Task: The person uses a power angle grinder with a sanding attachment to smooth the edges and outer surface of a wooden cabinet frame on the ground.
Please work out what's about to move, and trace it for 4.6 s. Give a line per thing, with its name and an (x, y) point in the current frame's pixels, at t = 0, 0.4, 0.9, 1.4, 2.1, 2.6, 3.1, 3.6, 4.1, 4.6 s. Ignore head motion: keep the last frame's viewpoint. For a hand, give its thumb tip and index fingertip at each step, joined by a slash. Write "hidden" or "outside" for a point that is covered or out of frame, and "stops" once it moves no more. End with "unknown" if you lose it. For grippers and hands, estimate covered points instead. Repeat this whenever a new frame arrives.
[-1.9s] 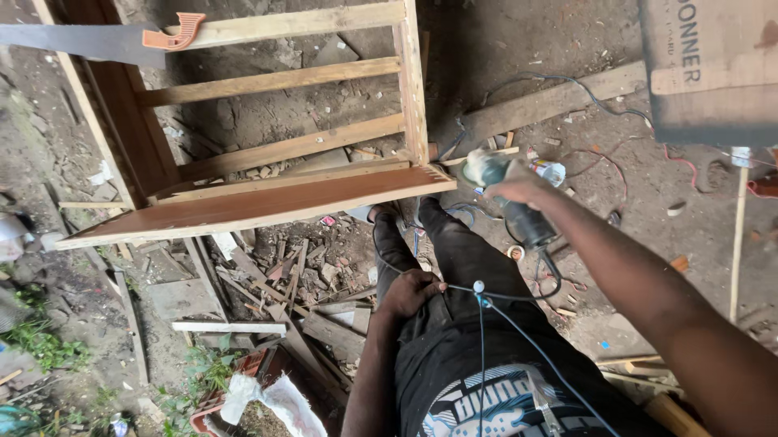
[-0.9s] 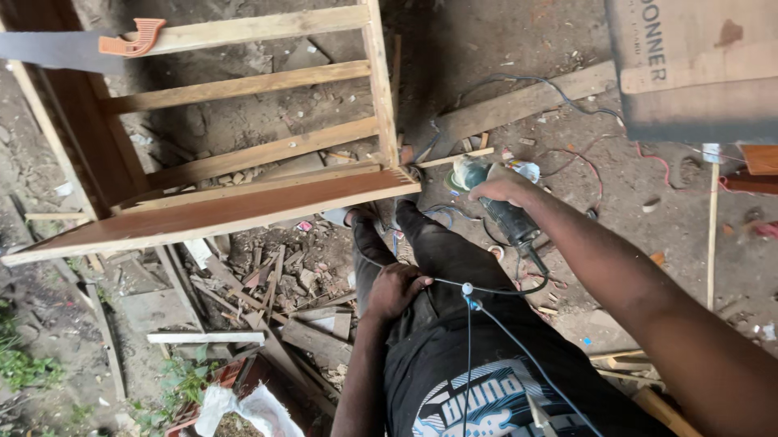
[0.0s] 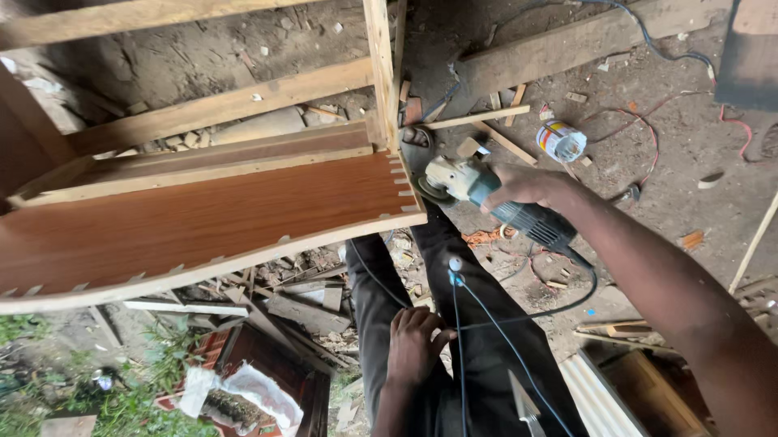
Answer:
teal corded angle grinder: (492, 197) (470, 172) (500, 219) (570, 287) outside (281, 393) (291, 345) (91, 353) outside outside
left hand: (456, 332)/(440, 327) (445, 325)/(433, 318) (446, 329)/(433, 324) (443, 353)/(423, 350) (320, 369)/(322, 356) outside outside outside outside outside
right hand: (486, 213)/(476, 190) (460, 171)/(457, 177) (494, 231)/(474, 213) (572, 289)/(536, 263) outside/(458, 425) (241, 397)/(264, 364) (247, 337)/(274, 317) (57, 362)/(100, 339) outside outside

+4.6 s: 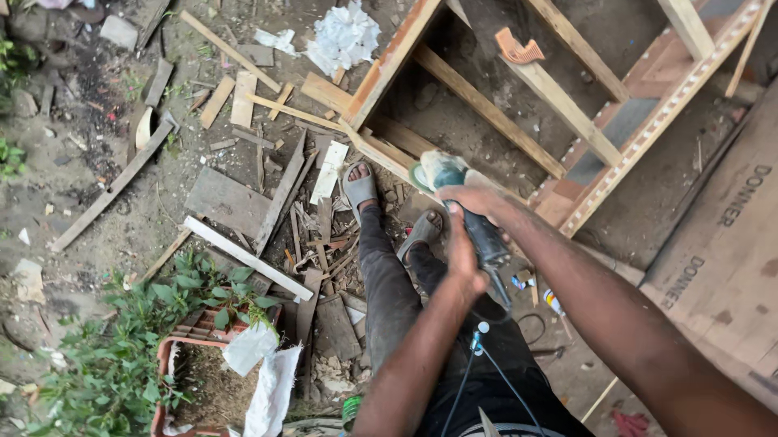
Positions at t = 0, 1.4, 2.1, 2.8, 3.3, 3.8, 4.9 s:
teal corded angle grinder: (464, 209) (496, 268) (590, 342) hidden hidden hidden (468, 167)
left hand: (449, 206)/(486, 221) (487, 265)/(502, 265) (593, 331)/(606, 356) (607, 212)/(609, 231) unknown
right hand: (440, 194)/(453, 203) (484, 250)/(482, 241) (583, 320)/(573, 328) (552, 222)/(545, 220) unknown

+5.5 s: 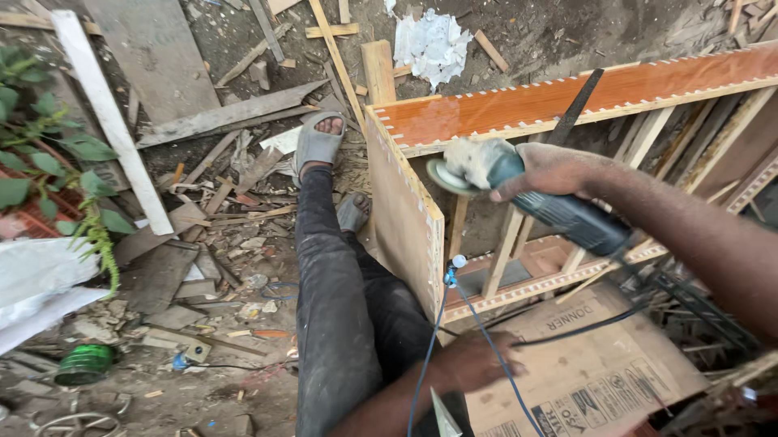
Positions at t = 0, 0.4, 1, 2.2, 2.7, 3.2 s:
teal corded angle grinder: (529, 188) (510, 190) (468, 143) (506, 178) (477, 157) (484, 170)
left hand: (514, 364)/(512, 344) (448, 321)/(436, 323) (458, 304)/(441, 313) (486, 337)/(471, 341) stops
right hand: (497, 200)/(504, 185) (496, 216)/(495, 181) (455, 165)/(461, 135) (500, 208)/(486, 166) (480, 181)/(465, 147) (484, 193)/(469, 155)

